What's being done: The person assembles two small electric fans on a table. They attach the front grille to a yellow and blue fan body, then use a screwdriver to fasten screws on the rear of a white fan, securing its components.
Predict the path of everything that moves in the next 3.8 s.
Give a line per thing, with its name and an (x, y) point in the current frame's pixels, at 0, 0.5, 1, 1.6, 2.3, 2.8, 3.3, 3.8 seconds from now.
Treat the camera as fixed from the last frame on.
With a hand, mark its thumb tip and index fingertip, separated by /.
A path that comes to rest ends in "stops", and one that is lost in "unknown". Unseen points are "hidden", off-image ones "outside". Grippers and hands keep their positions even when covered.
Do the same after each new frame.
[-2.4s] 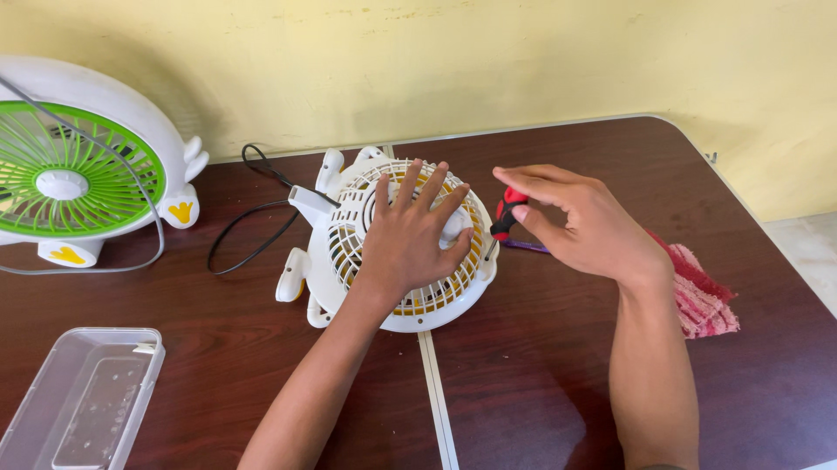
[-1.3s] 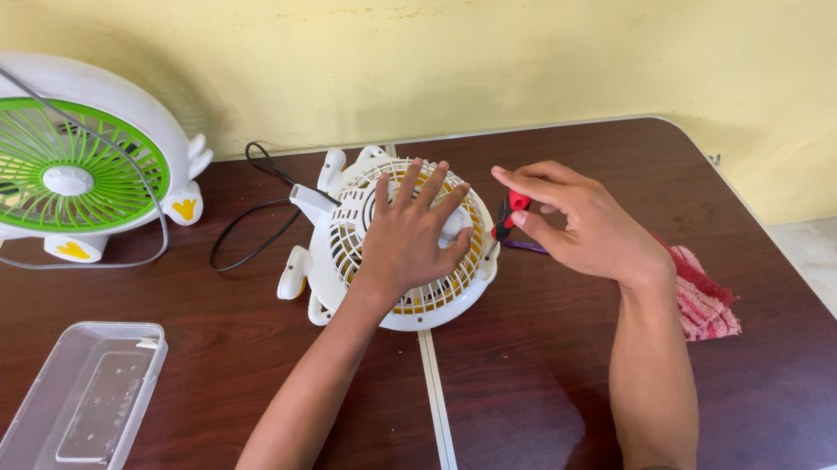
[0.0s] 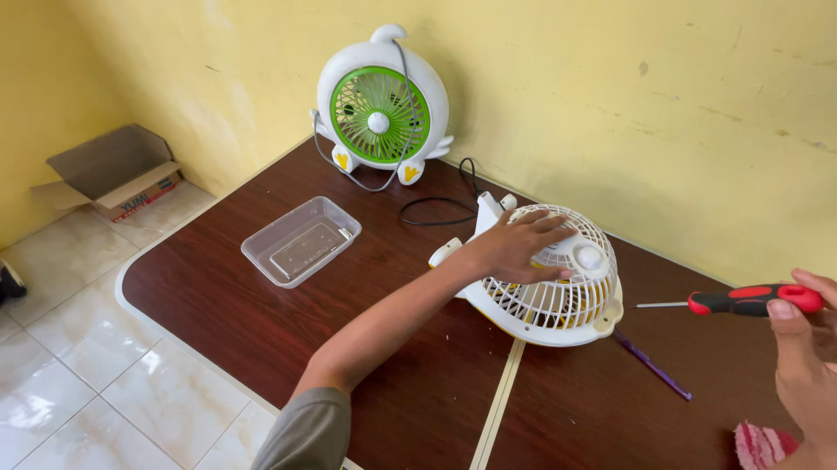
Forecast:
red and black screwdriver: (739, 302) (682, 303) (390, 218) (354, 219) (539, 246) (747, 340) (819, 356) (823, 348)
small metal screw: hidden hidden hidden (311, 235) (458, 254) (622, 330) (676, 339) (690, 338)
left hand: (567, 279)/(573, 231) (370, 143)/(360, 96) (329, 119)/(298, 69) (361, 137)/(342, 90) (395, 153)/(389, 107) (488, 227)/(493, 197) (624, 267)/(600, 206) (592, 313)/(615, 245)
right hand: (784, 313)/(798, 297) (720, 302)/(729, 277) (409, 221)/(413, 199) (370, 222)/(373, 204) (578, 249)/(592, 224) (812, 350)/(835, 330) outside outside

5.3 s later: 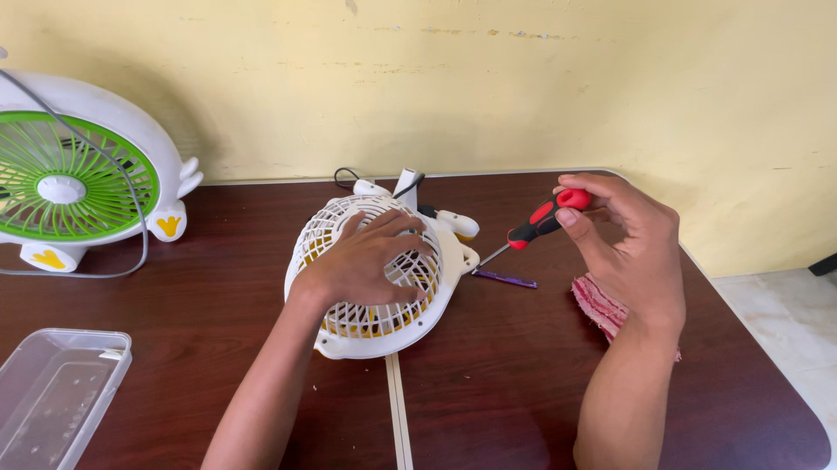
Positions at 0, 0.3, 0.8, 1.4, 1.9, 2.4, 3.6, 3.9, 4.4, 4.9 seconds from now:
red and black screwdriver: (536, 225) (536, 230) (527, 242) (529, 257) (507, 291) (509, 302) stops
small metal screw: (473, 272) (477, 273) (481, 286) (478, 300) (450, 326) (449, 334) (451, 333) hidden hidden hidden
left hand: (411, 304)/(428, 257) (418, 310)/(448, 227) (404, 332)/(447, 272) (417, 319)/(443, 288) (426, 319)/(452, 250) (443, 302)/(447, 242) (447, 288)/(446, 233) stops
right hand: (560, 207)/(566, 179) (558, 210)/(562, 184) (545, 225)/(547, 196) (553, 242)/(554, 216) (532, 279)/(534, 254) (538, 291)/(539, 267) (527, 295)/(527, 275) (520, 300)/(519, 279) (522, 299)/(522, 277) (530, 295)/(530, 273)

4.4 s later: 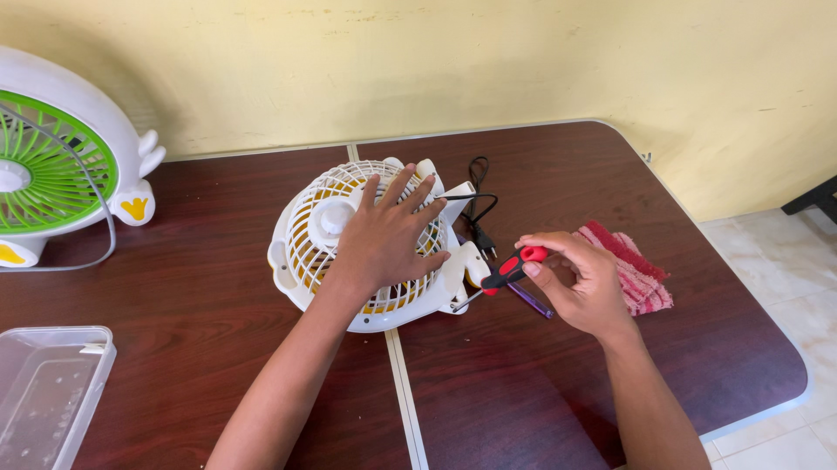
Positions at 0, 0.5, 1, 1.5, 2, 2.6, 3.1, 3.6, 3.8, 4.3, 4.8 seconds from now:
right hand: (526, 264)/(525, 242) (534, 260)/(534, 236) (530, 260)/(529, 238) (523, 266)/(525, 243) (533, 263)/(534, 241) (513, 277)/(517, 249) (515, 268)/(518, 237) (515, 263)/(519, 228) (524, 270)/(514, 232) (519, 273)/(515, 233) (527, 274)/(513, 245)

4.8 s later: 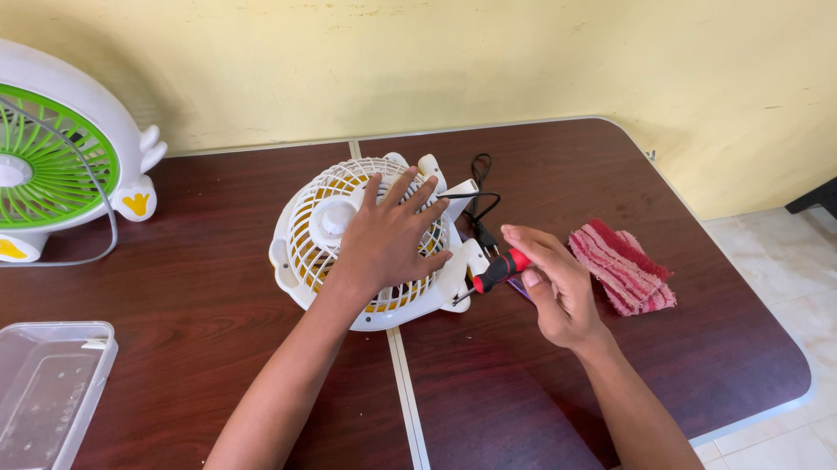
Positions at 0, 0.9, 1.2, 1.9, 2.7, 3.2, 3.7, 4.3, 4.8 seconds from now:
right hand: (529, 274)/(516, 244) (528, 271)/(515, 243) (515, 271)/(510, 239) (514, 263)/(510, 236) (526, 269)/(513, 239) (513, 273)/(508, 240) (504, 271)/(508, 235) (510, 267)/(512, 232) (517, 276)/(511, 238)

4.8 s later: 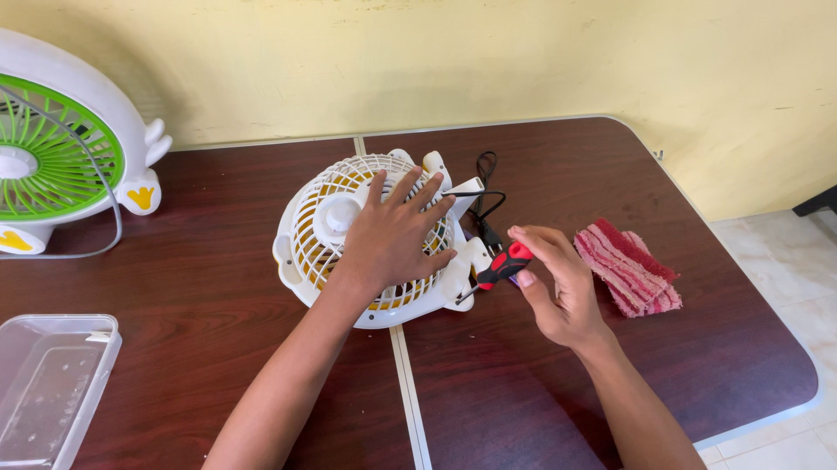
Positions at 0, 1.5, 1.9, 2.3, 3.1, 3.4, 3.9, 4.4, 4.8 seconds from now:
red and black screwdriver: (498, 269) (495, 271) (499, 271) (509, 273) (536, 234) (526, 231) (526, 229) (562, 223) (581, 219)
right hand: (522, 274)/(517, 236) (512, 271)/(520, 234) (510, 268)/(525, 241) (512, 264)/(541, 241) (554, 227)/(574, 208) (544, 232)/(555, 200) (523, 241)/(559, 192) (554, 232)/(620, 188) (571, 229)/(644, 186)

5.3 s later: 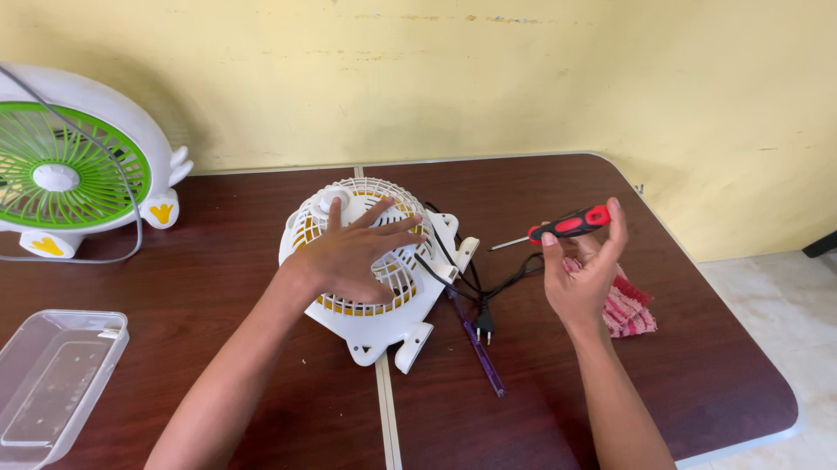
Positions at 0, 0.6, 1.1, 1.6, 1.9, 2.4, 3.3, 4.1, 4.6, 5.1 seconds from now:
white and yellow fan: (369, 261) (368, 253) (367, 252) (366, 255) (358, 253) (362, 261) (348, 263) (348, 268) (351, 265) (333, 262)
red and black screwdriver: (556, 228) (507, 239) (510, 237) (528, 231) (539, 234) (530, 240) (499, 246) (526, 230) (531, 231) (533, 226)
left hand: (376, 304)/(421, 243) (409, 283)/(424, 240) (408, 284)/(426, 241) (419, 276)/(426, 226) (428, 264)/(421, 213) (315, 287)/(333, 205) (294, 291)/(324, 257) (342, 317)/(344, 236) (346, 305)/(339, 244) (370, 289)/(372, 235)
right hand: (548, 237)/(613, 201) (501, 250)/(534, 208) (504, 247)/(542, 209) (522, 241)/(575, 207) (534, 239)/(598, 221) (528, 249)/(591, 225) (497, 252)/(551, 226) (523, 237)/(571, 214) (531, 234)/(570, 211) (535, 229)/(587, 205)

